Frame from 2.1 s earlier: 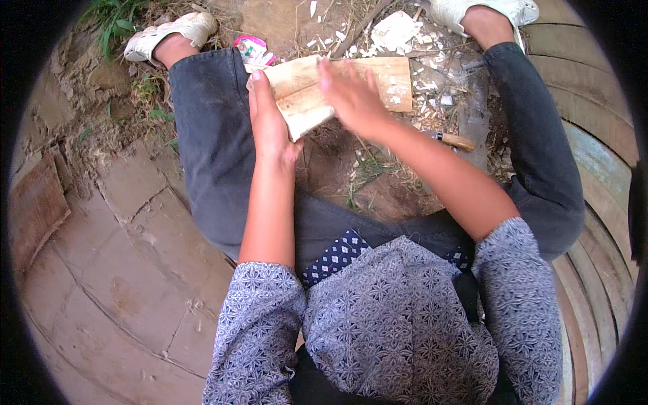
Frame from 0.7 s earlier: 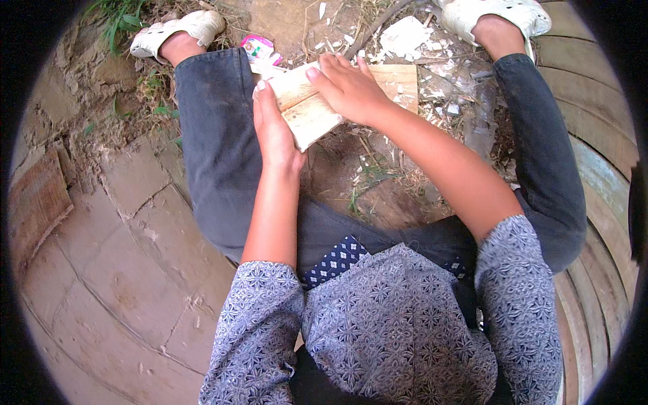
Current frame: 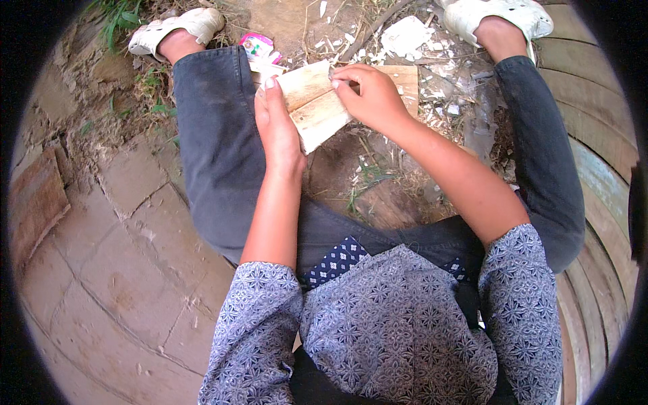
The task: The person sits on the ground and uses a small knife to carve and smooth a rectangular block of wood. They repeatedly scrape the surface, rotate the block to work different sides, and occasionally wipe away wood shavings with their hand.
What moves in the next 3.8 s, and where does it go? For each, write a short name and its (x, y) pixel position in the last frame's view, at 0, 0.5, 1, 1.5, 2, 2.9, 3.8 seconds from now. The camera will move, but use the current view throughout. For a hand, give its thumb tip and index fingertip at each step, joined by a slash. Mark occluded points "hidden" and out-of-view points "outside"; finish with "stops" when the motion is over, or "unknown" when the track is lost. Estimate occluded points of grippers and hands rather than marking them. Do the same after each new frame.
pale rectangular wooden block: (313, 104) (315, 107) (315, 107) (314, 106) (303, 108) (309, 106) (296, 110)
folded reddish sandpaper: (350, 83) (337, 70) hidden hidden hidden hidden hidden
left hand: (267, 82)/(283, 76) (276, 83)/(284, 78) (298, 89)/(298, 80) (295, 91)/(297, 83) (279, 94)/(295, 86) stops
right hand: (337, 83)/(336, 77) (340, 77)/(337, 65) (348, 85)/(324, 64) (348, 90)/(320, 69) (332, 84)/(309, 71) (311, 68)/(305, 52) (301, 94)/(298, 66)

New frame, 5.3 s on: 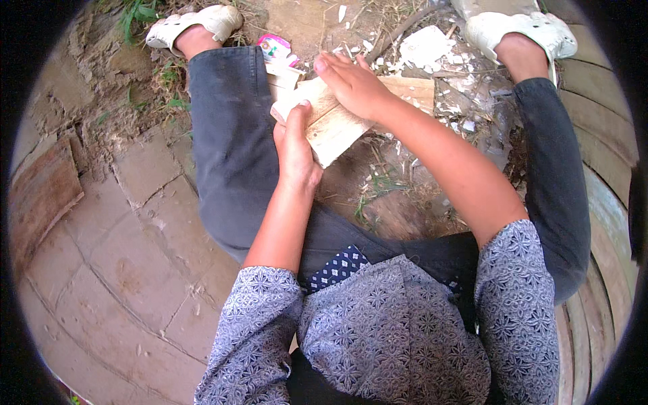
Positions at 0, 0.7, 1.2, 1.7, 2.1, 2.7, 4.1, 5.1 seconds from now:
left hand: (305, 103)/(312, 93) (306, 107)/(308, 97) (308, 107)/(311, 96) (306, 109)/(306, 98) (306, 111)/(306, 100) (308, 108)/(307, 97) (311, 106)/(311, 95) (318, 99)/(317, 88)
right hand: (319, 74)/(326, 56) (324, 102)/(330, 70) unknown

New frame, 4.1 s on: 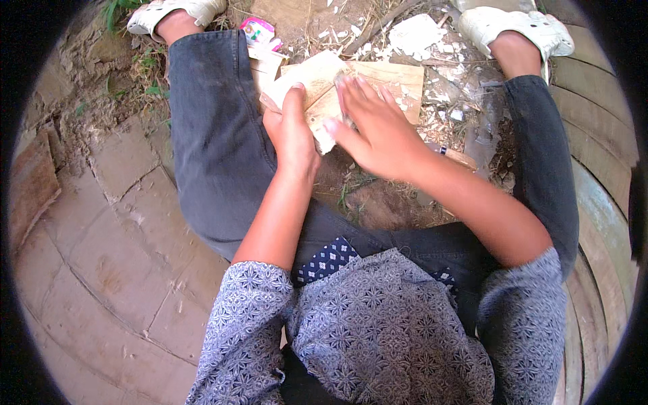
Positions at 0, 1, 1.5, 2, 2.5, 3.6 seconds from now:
pale rectangular wooden block: (317, 98) (329, 98) (331, 96) (322, 89) (336, 161) (318, 231)
folded reddish sandpaper: (341, 91) hidden hidden (409, 72) (475, 146) (469, 201)
left hand: (300, 86)/(299, 75) (308, 78)/(307, 68) (306, 79)/(305, 68) (280, 85)/(297, 69) (205, 212)/(247, 86) (206, 325)/(225, 209)
right hand: (330, 114)/(350, 76) (322, 56)/(331, 42) (317, 47)/(323, 39) (411, 80)/(401, 76) (492, 168)/(495, 171) (459, 239)/(474, 177)

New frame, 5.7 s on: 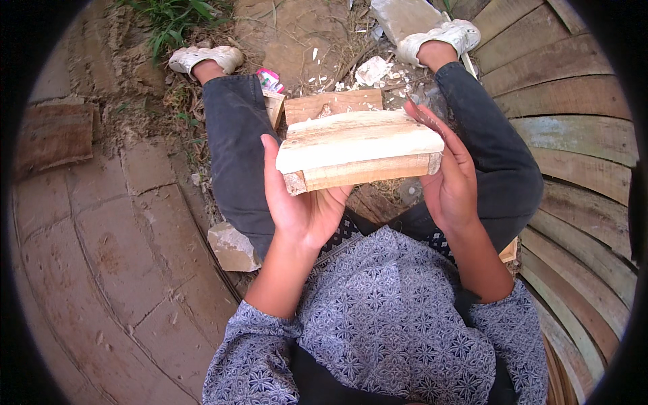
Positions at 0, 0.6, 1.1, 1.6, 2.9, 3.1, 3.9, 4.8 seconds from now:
pale rectangular wooden block: (359, 150) (364, 151) (318, 129) (318, 123) (327, 118) (326, 118) (321, 116) (321, 119)
curved knife with wooden handle: (406, 147) (406, 147) (406, 147) (395, 157) (358, 151) (352, 142) (342, 128) (344, 126)
folded reddish sandpaper: hidden hidden (375, 131) (400, 120) stops
left hand: (259, 141)/(325, 118) (256, 142)/(327, 118) (324, 115)/(329, 117) (320, 111)/(313, 114) (313, 92)/(295, 88) (312, 92)/(294, 87) (307, 92)/(293, 88) (303, 93)/(287, 89)
right hand: (434, 138)/(419, 106) (439, 140)/(422, 109) (378, 135)/(369, 129) (401, 155)/(409, 145) (363, 156)/(361, 151) (359, 151)/(358, 146) (350, 133)/(347, 132) (354, 129)/(350, 131)

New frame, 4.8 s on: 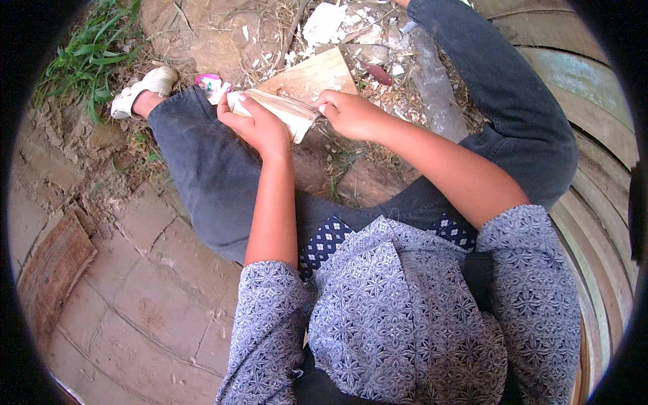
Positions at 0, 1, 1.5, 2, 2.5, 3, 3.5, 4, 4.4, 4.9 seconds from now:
pale rectangular wooden block: (277, 112) (276, 117) (279, 116) (276, 117) (280, 115) (279, 118) (279, 114) (277, 126) (287, 99) (248, 113)
curved knife with wooden handle: (309, 107) (317, 102) (314, 118) (316, 120) (310, 111) (313, 115) (312, 111) (376, 139) (380, 154) (352, 158)
left hand: (242, 96)/(227, 97) (245, 100)/(224, 101) (249, 96)/(227, 98) (248, 99)/(227, 100) (248, 93)/(226, 95) (250, 98)/(229, 99) (253, 93)/(230, 96) (255, 111)/(233, 100) (254, 94)/(238, 85) (248, 143)/(259, 135)
right hand: (322, 107)/(321, 107) (326, 107)/(323, 112) (329, 127)/(329, 125) (333, 123)/(329, 122) (318, 109)/(318, 109) (323, 118)/(323, 116) (323, 115)/(323, 110) (397, 132)/(371, 144) (409, 158)/(376, 164) (385, 156)/(352, 159)

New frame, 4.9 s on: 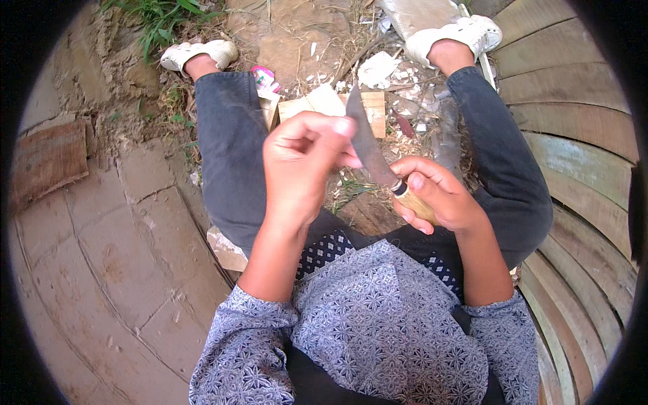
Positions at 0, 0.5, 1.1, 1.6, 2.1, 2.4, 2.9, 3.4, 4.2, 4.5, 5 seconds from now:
pale rectangular wooden block: (318, 104) (318, 104) (329, 124) (333, 123) (332, 124) (333, 123) (333, 119) (329, 108) (324, 130) (311, 142) (301, 175)
curved knife with wooden handle: (385, 172) (389, 165) (403, 134) (385, 150) (385, 155) (391, 148) (382, 150) (390, 140) (390, 132) (403, 129) (376, 120)
left hand: (334, 119)/(339, 118) (355, 120)/(362, 129) (330, 115)/(299, 88) (344, 111)/(308, 94) (348, 114)/(310, 93) (345, 125)/(313, 89) (313, 109)/(298, 105) (294, 93)/(298, 92) (287, 103)/(304, 102) (292, 108)/(309, 107) (319, 123)/(338, 129)
right hand: (415, 174)/(387, 172) (412, 167)/(388, 165) (402, 145)/(401, 136) (389, 165)/(389, 154) (389, 169)/(388, 160) (393, 160)/(394, 153) (384, 163)/(386, 151) (393, 156)/(395, 139) (392, 151)/(388, 127) (373, 168)/(383, 129) (343, 187)/(345, 134)

